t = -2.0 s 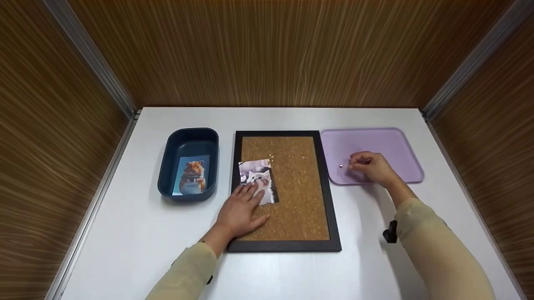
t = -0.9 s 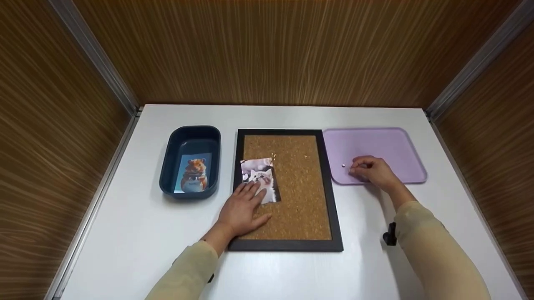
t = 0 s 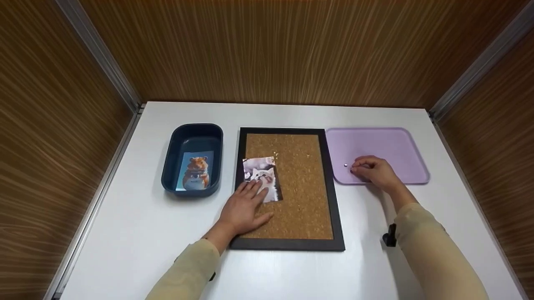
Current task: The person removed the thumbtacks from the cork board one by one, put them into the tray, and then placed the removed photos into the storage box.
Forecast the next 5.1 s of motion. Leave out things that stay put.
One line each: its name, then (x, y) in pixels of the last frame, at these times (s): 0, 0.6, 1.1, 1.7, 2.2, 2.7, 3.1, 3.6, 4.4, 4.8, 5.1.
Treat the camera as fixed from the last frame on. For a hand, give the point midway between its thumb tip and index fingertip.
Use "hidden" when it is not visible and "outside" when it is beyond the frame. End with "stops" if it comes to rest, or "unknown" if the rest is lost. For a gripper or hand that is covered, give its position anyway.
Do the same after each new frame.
right hand: (358, 166) (361, 159) (348, 145) (315, 143) (294, 147) (284, 152) (280, 156) (279, 158) stops

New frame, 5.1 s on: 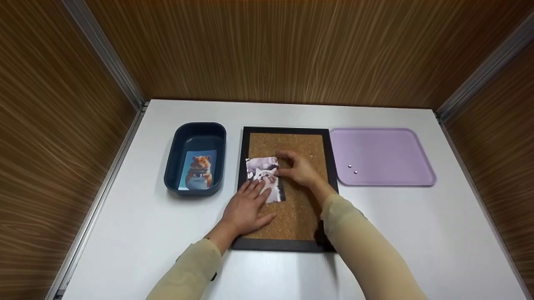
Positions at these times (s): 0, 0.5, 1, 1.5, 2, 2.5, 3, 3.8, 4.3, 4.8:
right hand: (279, 161) (279, 160) (281, 157) (279, 154) (279, 157) (281, 165) (282, 171) stops

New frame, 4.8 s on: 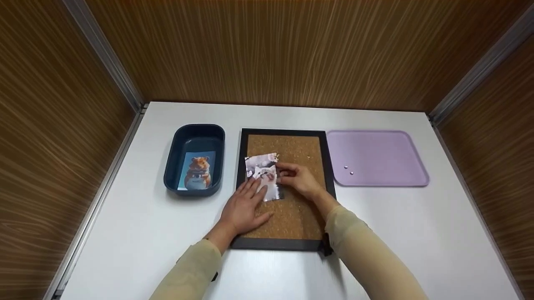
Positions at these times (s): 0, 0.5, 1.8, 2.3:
left hand: (274, 197) (274, 197) (228, 172) (203, 174)

